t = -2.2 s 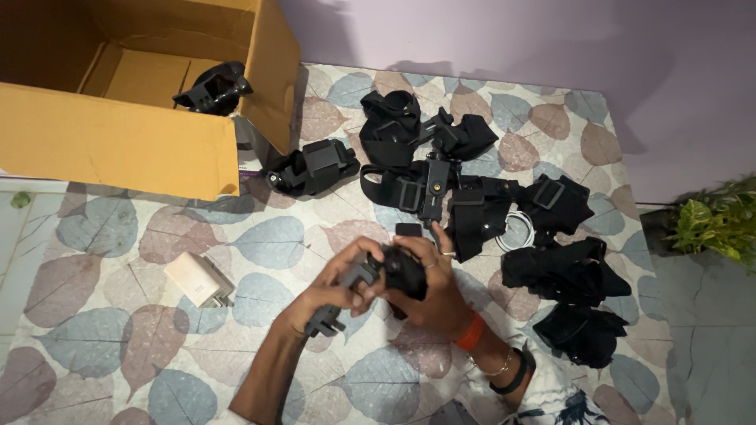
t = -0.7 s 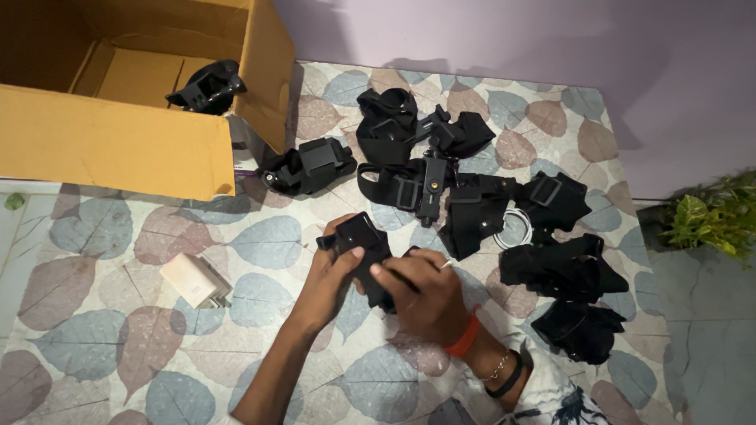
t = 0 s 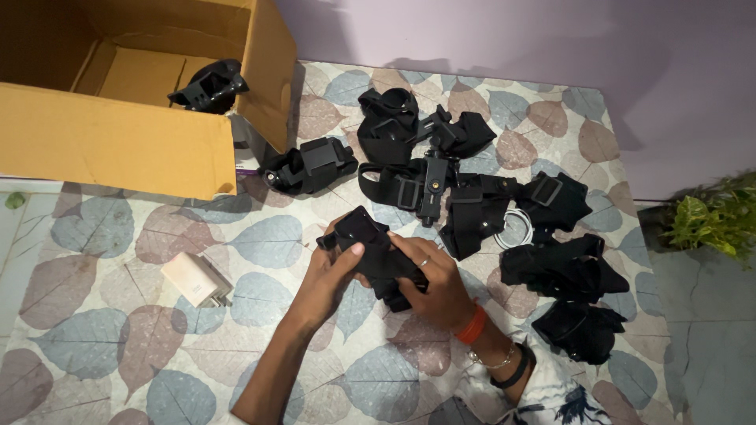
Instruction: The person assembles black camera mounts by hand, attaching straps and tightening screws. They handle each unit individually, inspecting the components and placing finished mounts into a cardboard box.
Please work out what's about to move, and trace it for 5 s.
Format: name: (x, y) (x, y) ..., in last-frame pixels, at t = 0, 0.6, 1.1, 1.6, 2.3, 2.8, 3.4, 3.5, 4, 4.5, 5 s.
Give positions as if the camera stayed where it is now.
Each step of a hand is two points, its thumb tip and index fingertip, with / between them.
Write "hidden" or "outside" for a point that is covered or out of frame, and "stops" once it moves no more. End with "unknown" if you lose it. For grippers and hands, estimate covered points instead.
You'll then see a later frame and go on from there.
black camera mount with strap: (373, 256) (376, 265) (377, 260) (365, 244) (381, 233) (380, 242) (391, 270) (384, 261) (387, 245) (390, 241) (399, 243)
left hand: (359, 244)/(361, 217) (370, 272)/(374, 229) (347, 258)/(361, 226) (337, 244)/(333, 211) (369, 251)/(343, 220) (343, 239)/(343, 217) (346, 269)/(365, 237) (347, 260)/(356, 226) (374, 263)/(353, 231) (388, 265)/(359, 240) (392, 274)/(367, 257)
right hand: (403, 276)/(393, 234) (393, 280)/(400, 221) (395, 276)/(401, 227) (388, 278)/(388, 242) (419, 248)/(410, 242) (420, 255)/(404, 265) (419, 264)/(400, 255) (409, 260)/(397, 252) (425, 265)/(404, 275) (430, 269)/(395, 275) (419, 277)/(399, 273)

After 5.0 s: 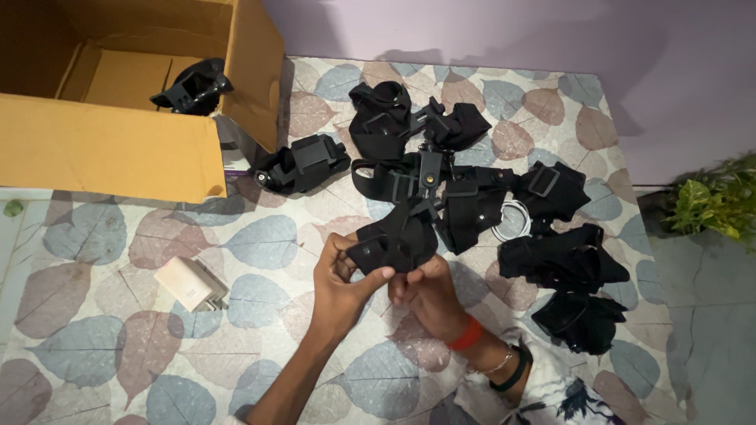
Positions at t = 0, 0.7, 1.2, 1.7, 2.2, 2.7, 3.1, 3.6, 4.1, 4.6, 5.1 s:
black camera mount with strap: (396, 240) (399, 235) (399, 235) (397, 240) (404, 259) (409, 260) (412, 254) (419, 259) (403, 249) (388, 256) (399, 256)
left hand: (389, 271)/(363, 255) (391, 265)/(367, 247) (392, 264)/(370, 246) (392, 279)/(369, 260) (395, 303)/(374, 284) (403, 304)/(379, 277) (405, 296)/(383, 264) (407, 300)/(391, 267) (384, 271)/(370, 253) (389, 275)/(367, 235) (395, 280)/(377, 249)
right hand: (417, 273)/(396, 270) (421, 259)/(406, 265) (420, 260)/(412, 259) (410, 257)/(401, 243) (408, 283)/(421, 204) (405, 267)/(427, 223) (413, 255)/(429, 218) (411, 255)/(436, 222) (427, 251)/(429, 217) (399, 263)/(405, 228) (416, 255)/(408, 238)

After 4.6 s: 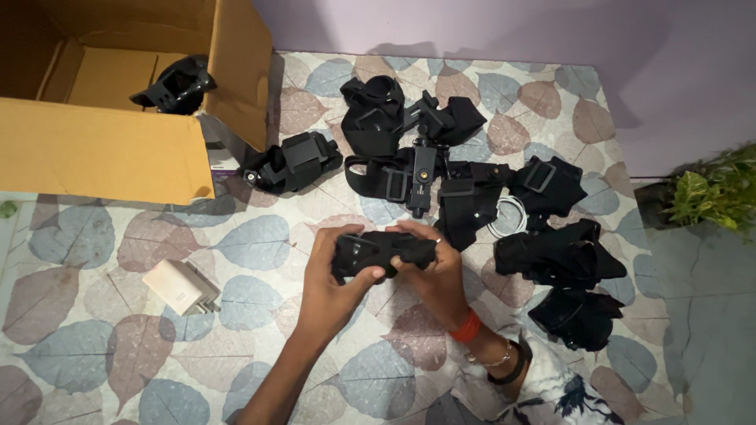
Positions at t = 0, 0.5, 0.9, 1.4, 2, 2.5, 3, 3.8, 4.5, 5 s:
black camera mount with strap: (383, 253) (394, 252) (388, 248) (384, 247) (384, 236) (377, 241) (371, 244) (383, 260) (383, 255) (359, 237)
left hand: (384, 272)/(361, 232) (390, 276)/(372, 245) (385, 268)/(356, 220) (373, 263)/(359, 222) (351, 248)/(336, 204) (340, 255)/(346, 201) (346, 256)/(340, 215) (365, 277)/(367, 228) (362, 278)/(365, 220) (329, 233)/(333, 205)
right hand: (394, 259)/(401, 224) (411, 251)/(403, 233) (407, 249)/(403, 221) (411, 242)/(402, 239) (418, 241)/(406, 222) (421, 237)/(407, 206) (385, 284)/(404, 215) (415, 250)/(403, 241) (411, 252)/(407, 238) (368, 289)/(391, 233)

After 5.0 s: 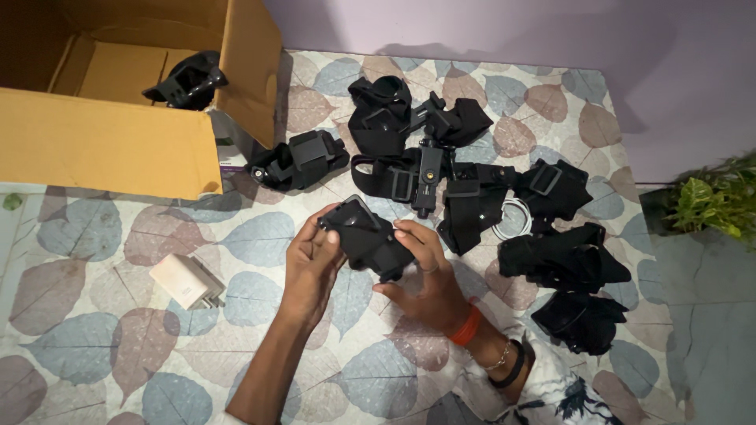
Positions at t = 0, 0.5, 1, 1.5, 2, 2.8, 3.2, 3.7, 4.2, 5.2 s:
black camera mount with strap: (366, 237) (375, 238) (359, 240) (365, 241) (342, 223) (375, 155) (370, 162) (186, 74) stops
black camera mount with strap: (475, 203) (475, 203) (475, 203) (475, 203) (475, 203) (475, 203) (475, 203) (475, 203) (475, 203) (418, 271)
left hand: (336, 233)/(340, 206) (345, 239)/(338, 199) (326, 227)/(357, 209) (334, 231)/(349, 210) (351, 241)/(316, 195) (376, 186)/(340, 137) (364, 184)/(344, 148) (366, 180)/(361, 163) (422, 263)/(420, 226) (412, 259)/(412, 230)
right hand: (374, 289)/(397, 234) (397, 258)/(378, 245) (383, 276)/(384, 249) (387, 269)/(387, 226) (376, 265)/(381, 216) (394, 183)/(397, 126) (381, 175)/(374, 137) (373, 173)/(360, 150) (433, 222)/(429, 199) (404, 343)/(388, 341)

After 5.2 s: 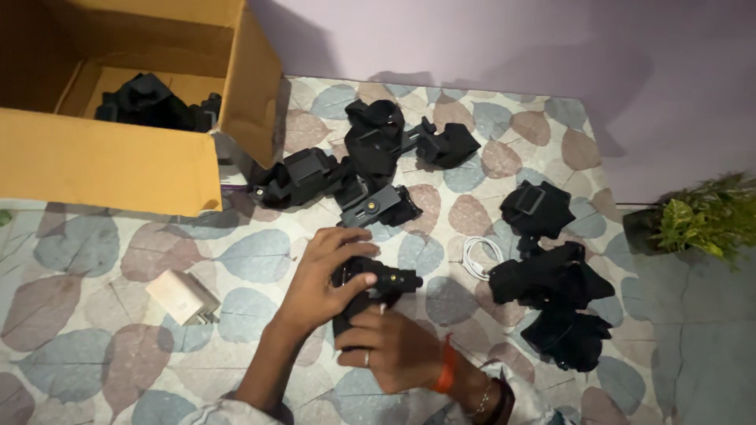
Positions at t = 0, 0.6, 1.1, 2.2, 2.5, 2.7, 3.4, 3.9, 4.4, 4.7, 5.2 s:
black camera mount with strap: (372, 293) (363, 266) (380, 283) (386, 289) (389, 292) (388, 290) (389, 290) (389, 290) (387, 285) (376, 280) (377, 274)
left hand: (372, 280)/(372, 250) (339, 236)/(331, 236) (359, 249)/(365, 255) (376, 274)/(369, 246) (379, 277)/(373, 245) (374, 271)/(366, 241) (377, 273)/(369, 243) (376, 272)/(369, 242) (373, 268)/(365, 240) (357, 250)/(361, 228) (353, 245)/(371, 227)
right hand: (364, 365)/(347, 363) (389, 297)/(390, 284) (415, 274)/(426, 249) (428, 261)/(432, 247) (438, 256)/(442, 245) (428, 255)/(438, 245) (438, 247)/(447, 233) (430, 256)/(443, 242) (435, 253)/(439, 233) (388, 290)/(406, 229) (384, 282)/(397, 241)

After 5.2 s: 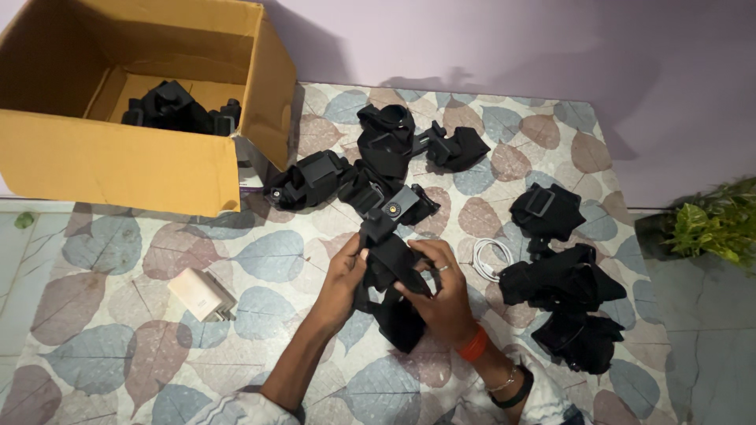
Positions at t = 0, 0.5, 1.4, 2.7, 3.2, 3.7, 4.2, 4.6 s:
black camera mount with strap: (392, 277) (407, 292) (419, 297) (406, 294) (418, 300) (402, 292) (419, 272) (418, 276)
left hand: (368, 249)/(385, 232) (386, 272)/(395, 244) (399, 285)/(399, 252) (370, 270)/(388, 235) (412, 290)/(403, 253) (396, 267)/(390, 235) (394, 263)/(382, 243) (387, 258)/(392, 247)
right hand: (399, 285)/(411, 246) (420, 270)/(413, 245) (405, 294)/(412, 236) (403, 292)/(415, 238) (420, 271)/(432, 253) (408, 286)/(409, 241) (437, 264)/(452, 225) (422, 269)/(430, 235)

